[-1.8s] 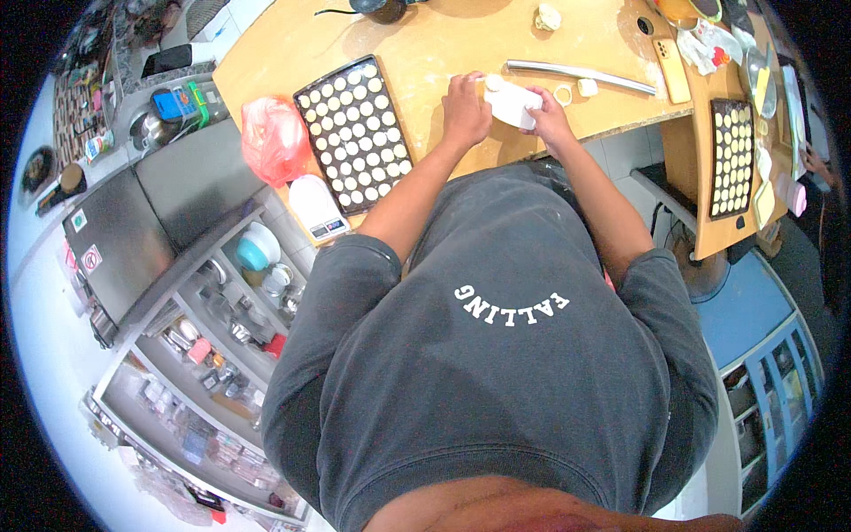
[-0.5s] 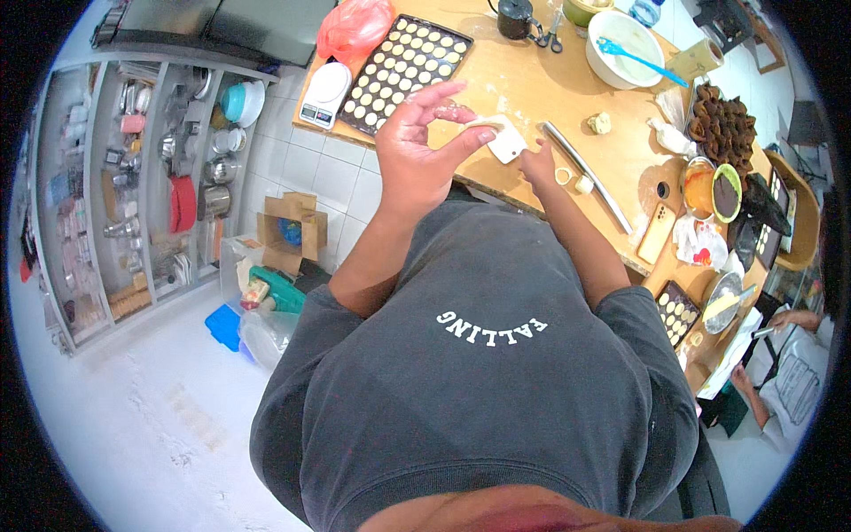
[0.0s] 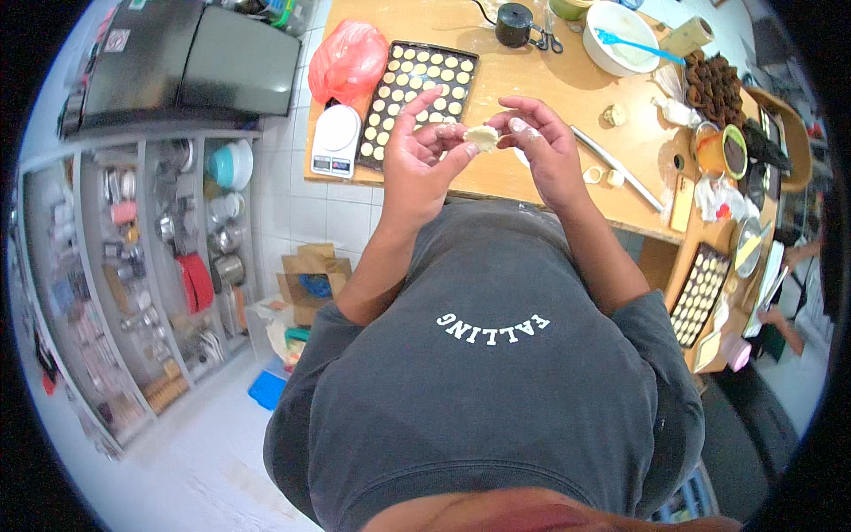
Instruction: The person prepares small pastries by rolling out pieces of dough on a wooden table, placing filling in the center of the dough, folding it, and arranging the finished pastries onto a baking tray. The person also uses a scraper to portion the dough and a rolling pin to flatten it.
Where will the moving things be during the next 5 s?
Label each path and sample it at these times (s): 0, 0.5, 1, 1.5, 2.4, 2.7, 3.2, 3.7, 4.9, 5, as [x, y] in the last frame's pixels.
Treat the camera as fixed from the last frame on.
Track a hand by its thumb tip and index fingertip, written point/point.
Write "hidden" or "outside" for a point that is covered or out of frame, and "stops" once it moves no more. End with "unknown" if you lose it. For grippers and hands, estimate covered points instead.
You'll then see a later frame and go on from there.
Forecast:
small round dough disc: [481, 137] [381, 128] [423, 170] [436, 180] [440, 171] [441, 171] [434, 170] stops
left hand: [473, 148]/[436, 92] [377, 134]/[359, 86] [417, 174]/[422, 140] [430, 182]/[440, 154] [436, 171]/[444, 156] [435, 171]/[445, 154] [412, 168]/[419, 148] [376, 170]/[376, 152] [370, 160]/[368, 143] [369, 160]/[368, 142]
right hand: [509, 121]/[498, 101] [395, 132]/[405, 104] [427, 178]/[440, 159] [442, 186]/[453, 177] [475, 203]/[479, 202] [474, 202]/[478, 201] [466, 193]/[471, 191] [441, 177]/[449, 166] [445, 176]/[455, 169] [447, 173]/[454, 171]

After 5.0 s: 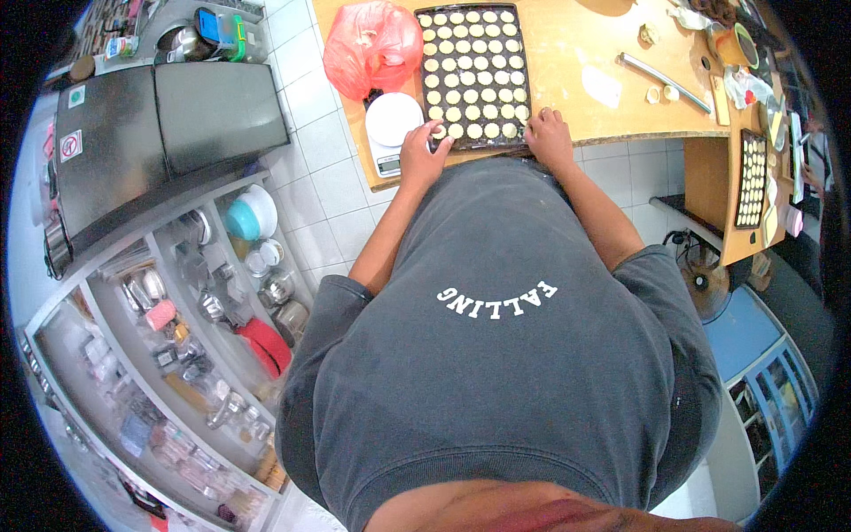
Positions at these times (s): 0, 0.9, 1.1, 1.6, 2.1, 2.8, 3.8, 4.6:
right hand: [528, 130]/[534, 126] [520, 139]/[523, 128] [520, 136]/[521, 126] stops

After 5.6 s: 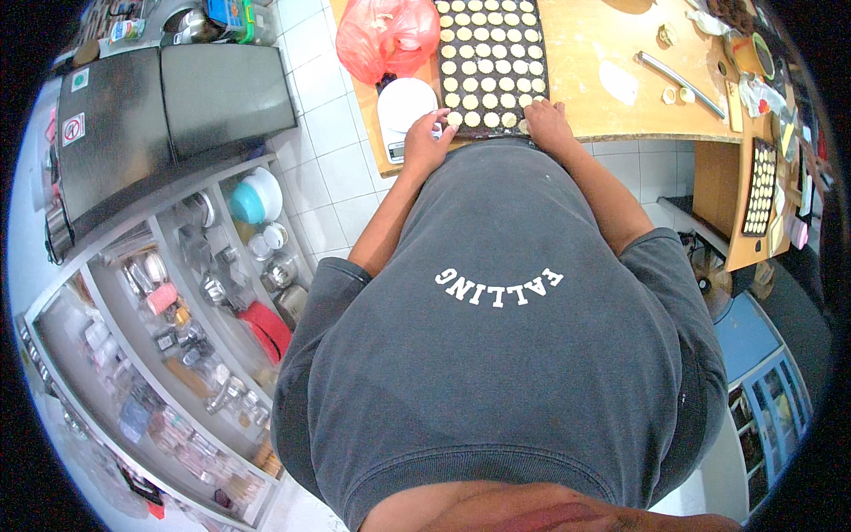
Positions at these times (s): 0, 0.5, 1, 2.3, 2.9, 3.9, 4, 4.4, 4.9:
left hand: [455, 129]/[448, 113] [454, 129]/[447, 112] [456, 131]/[448, 114] [455, 130]/[449, 114] [518, 128]/[523, 120] stops
right hand: [530, 120]/[533, 117] [530, 122]/[534, 116] [531, 121]/[534, 118] [555, 123]/[553, 115] [547, 130]/[546, 123] [554, 138]/[556, 129] stops

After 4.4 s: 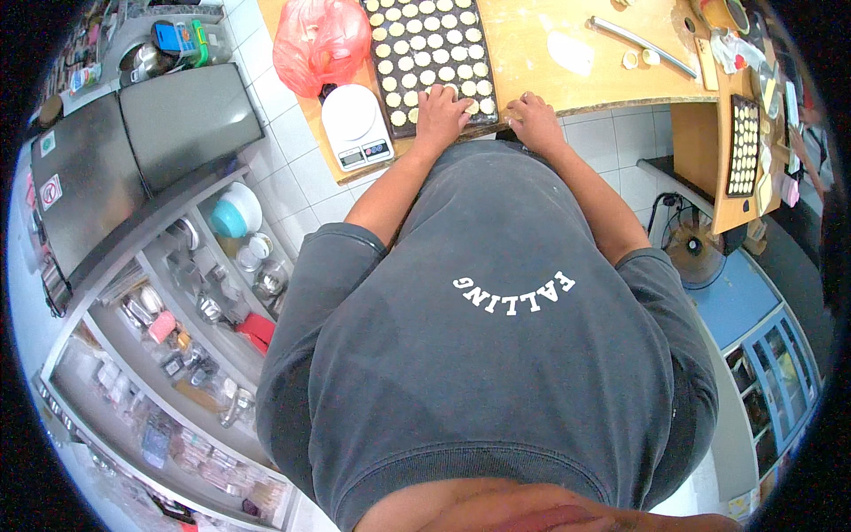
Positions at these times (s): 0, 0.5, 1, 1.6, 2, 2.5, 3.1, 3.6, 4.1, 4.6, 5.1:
small round dough disc: [487, 106] [487, 106] [487, 106] [487, 106] [487, 106] [487, 106] [487, 106] [493, 115] [479, 87] [473, 75] [479, 78]
left hand: [467, 116]/[471, 105] [466, 117]/[466, 103] [465, 115]/[464, 104] [470, 116]/[470, 102] [481, 117]/[481, 101] [484, 113]/[485, 101] [488, 114]/[485, 99] [488, 112]/[483, 104] [474, 93]/[468, 86] [469, 84]/[461, 68] [470, 82]/[467, 71]
right hand: [509, 120]/[511, 110] [509, 119]/[511, 109] [512, 120]/[514, 110] [520, 118]/[522, 109] [515, 117]/[519, 105] [537, 137]/[543, 127] [533, 137]/[540, 125] [529, 131]/[534, 119] [504, 91]/[507, 78] [488, 77]/[484, 72] [490, 81]/[485, 74]

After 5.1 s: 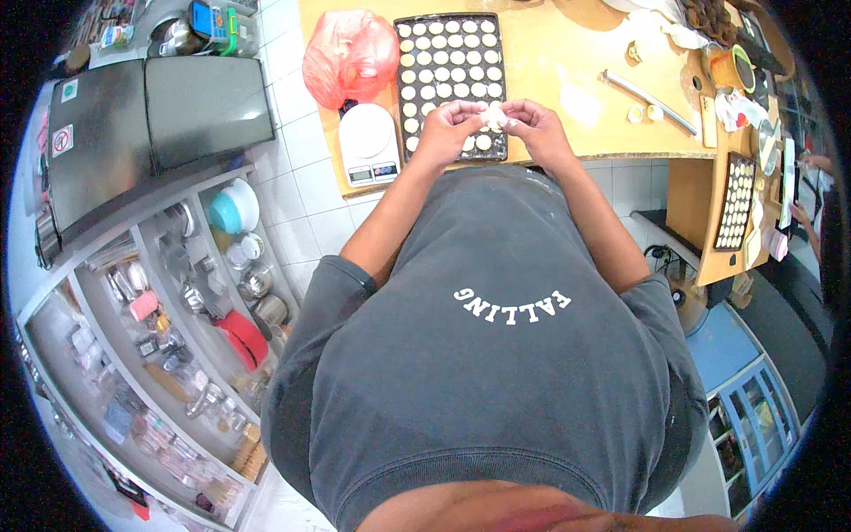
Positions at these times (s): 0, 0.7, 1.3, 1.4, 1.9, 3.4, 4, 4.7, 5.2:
small round dough disc: [493, 117] [496, 139] [495, 142] [495, 142] [496, 141] [486, 145] stops
ring-shaped dough scrap: [636, 116] [636, 116] [636, 116] [636, 116] [636, 116] [636, 116] [638, 114] [631, 114] [642, 50]
left hand: [484, 119]/[484, 108] [494, 141]/[489, 125] [490, 144]/[489, 128] [491, 144]/[489, 127] [491, 143]/[488, 123] [492, 152]/[491, 137] [575, 142]/[568, 132] [587, 128]/[580, 120] [586, 119]/[580, 112]
right hand: [503, 121]/[499, 114] [539, 133]/[540, 127] [544, 126]/[545, 117] [543, 124]/[546, 113] [538, 116]/[543, 99] [553, 108]/[555, 94] [641, 117]/[640, 105] [624, 120]/[622, 114] [635, 55]/[631, 45]

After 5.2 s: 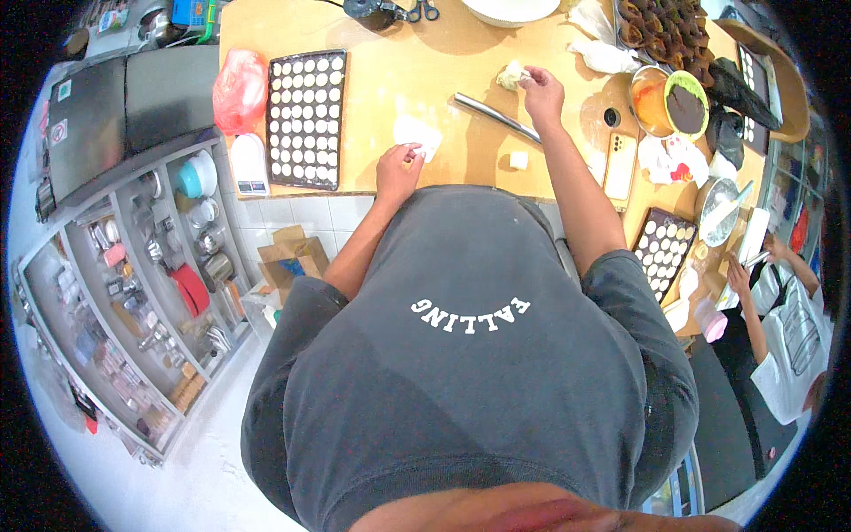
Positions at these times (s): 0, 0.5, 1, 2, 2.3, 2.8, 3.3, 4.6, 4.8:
lump of pale dough: [511, 77] [502, 76] [483, 88] [382, 181] [324, 188] [299, 186] [281, 187] [313, 178] [324, 176]
left hand: [421, 156]/[418, 148] [417, 168]/[413, 160] [445, 137]/[437, 118] [388, 186]/[382, 173] [332, 189]/[326, 167] [296, 172]/[318, 179] [278, 185]/[294, 179] [302, 154]/[332, 147] [313, 142]/[343, 147]
right hand: [521, 79]/[521, 67] [506, 88]/[508, 69] [494, 83]/[492, 74] [399, 159]/[397, 160] [347, 164]/[344, 169] [308, 175]/[315, 163] [305, 163]/[305, 179] [325, 199]/[336, 194] [351, 195]/[360, 189]

